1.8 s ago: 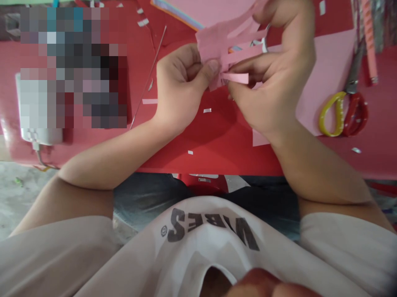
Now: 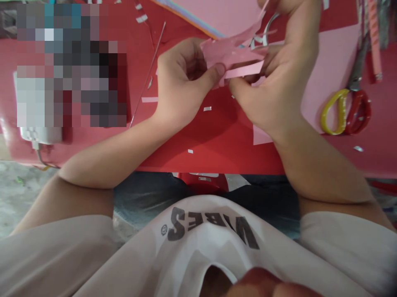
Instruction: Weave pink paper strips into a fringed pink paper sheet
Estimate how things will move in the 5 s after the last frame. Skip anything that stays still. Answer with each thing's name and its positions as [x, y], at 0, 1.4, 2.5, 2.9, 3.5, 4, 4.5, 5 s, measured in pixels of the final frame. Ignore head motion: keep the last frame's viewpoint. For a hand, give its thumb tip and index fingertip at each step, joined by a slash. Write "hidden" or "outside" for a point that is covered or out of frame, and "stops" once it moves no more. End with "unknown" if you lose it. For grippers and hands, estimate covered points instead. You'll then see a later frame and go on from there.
fringed pink paper sheet with woven strips: [230, 52] [222, 50] [226, 77] [230, 77] [234, 76] [235, 71] [229, 77] [237, 79]
left hand: [231, 68]/[215, 71] [224, 71]/[217, 69] [223, 90]/[211, 95] [223, 94]/[210, 98] [245, 105]/[233, 93] [244, 88]/[242, 86] [240, 95]/[217, 105] [250, 119]/[240, 97]
right hand: [231, 81]/[256, 8] [229, 83]/[225, 63] [239, 61]/[231, 63] [238, 59]/[234, 78] [238, 56]/[238, 40] [253, 46]/[253, 15] [243, 60]/[236, 80] [260, 38]/[246, 41]

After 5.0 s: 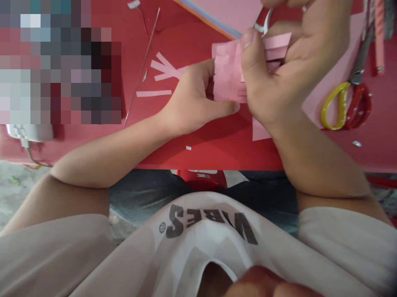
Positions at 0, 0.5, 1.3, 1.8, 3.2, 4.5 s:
fringed pink paper sheet with woven strips: [236, 70] [236, 63] [244, 63] [246, 70] [234, 29] [229, 14]
left hand: [249, 113]/[239, 90] [253, 80]/[234, 96] [247, 91]/[233, 100] [254, 109]/[243, 105] [225, 33]/[209, 57] [228, 53]/[217, 45]
right hand: [261, 22]/[246, 27] [271, 22]/[246, 28] [323, 5]/[266, 67] unknown

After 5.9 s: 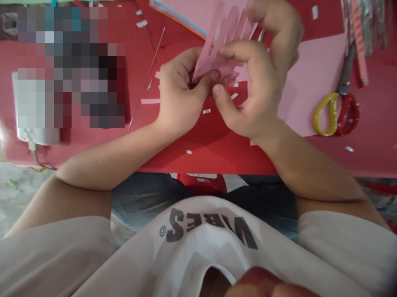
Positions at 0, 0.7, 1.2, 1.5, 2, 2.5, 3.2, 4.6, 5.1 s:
fringed pink paper sheet with woven strips: [222, 43] [225, 45] [224, 39] [220, 43] [219, 51] [219, 48] [221, 41] [230, 36] [230, 36]
left hand: [210, 79]/[221, 63] [210, 83]/[227, 69] [209, 78]/[219, 66] [219, 81]/[223, 60] [212, 82]/[222, 68] [214, 72]/[219, 68] [217, 65]/[215, 58] [211, 40]/[214, 55] [216, 42]/[217, 58]
right hand: [220, 92]/[218, 55] [220, 90]/[221, 65] [230, 79]/[236, 53] [229, 78]/[233, 63] [234, 79]/[231, 68] [230, 79]/[228, 70] [226, 72]/[231, 80] [239, 59]/[244, 80] [243, 57]/[247, 79]

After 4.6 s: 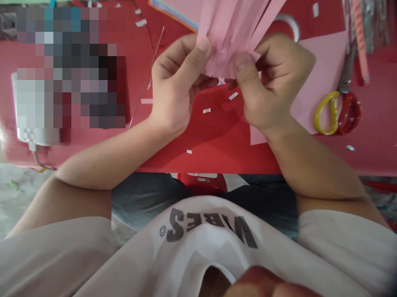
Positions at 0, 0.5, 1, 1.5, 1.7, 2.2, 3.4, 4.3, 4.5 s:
fringed pink paper sheet with woven strips: [230, 35] [230, 34] [229, 35] [226, 38] [227, 38] [222, 38] [224, 40] [248, 25] [242, 28]
left hand: [211, 39]/[214, 54] [215, 40]/[217, 57] [226, 57]/[221, 65] [230, 66]/[228, 71] [233, 65]/[231, 72] [226, 57]/[230, 58] [229, 66]/[229, 75] [222, 47]/[222, 69] [225, 54]/[229, 68]
right hand: [239, 57]/[243, 79] [243, 56]/[247, 78] [240, 62]/[248, 81] [237, 64]/[242, 83] [235, 71]/[238, 83] [242, 55]/[243, 73] [244, 70]/[245, 80] [270, 34]/[262, 81] [263, 46]/[271, 80]

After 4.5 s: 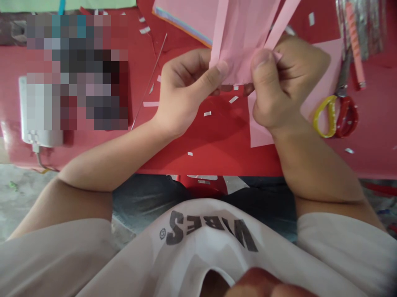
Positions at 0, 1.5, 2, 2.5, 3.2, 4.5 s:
left hand: [225, 61]/[230, 74] [219, 68]/[223, 76] [216, 60]/[215, 73] [215, 55]/[212, 67] unknown
right hand: [262, 54]/[269, 85] [261, 50]/[251, 86] [267, 44]/[255, 84] [261, 54]/[256, 86] [261, 56]/[267, 76] unknown

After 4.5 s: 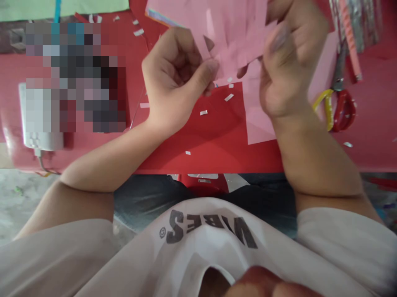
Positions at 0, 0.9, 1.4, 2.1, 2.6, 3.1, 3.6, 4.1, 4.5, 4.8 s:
fringed pink paper sheet with woven strips: [233, 35] [228, 23] [222, 19] [218, 29] [220, 36] [218, 40] [217, 41] [217, 45] [216, 43] [219, 43]
left hand: [218, 73]/[204, 68] [216, 72]/[218, 73] [223, 67]/[219, 79] [222, 64]/[220, 78] [227, 65]/[220, 83] [226, 53]/[216, 91] [225, 56]/[217, 90] [224, 58]/[214, 90] [231, 65]/[220, 92] [232, 76]/[214, 84]

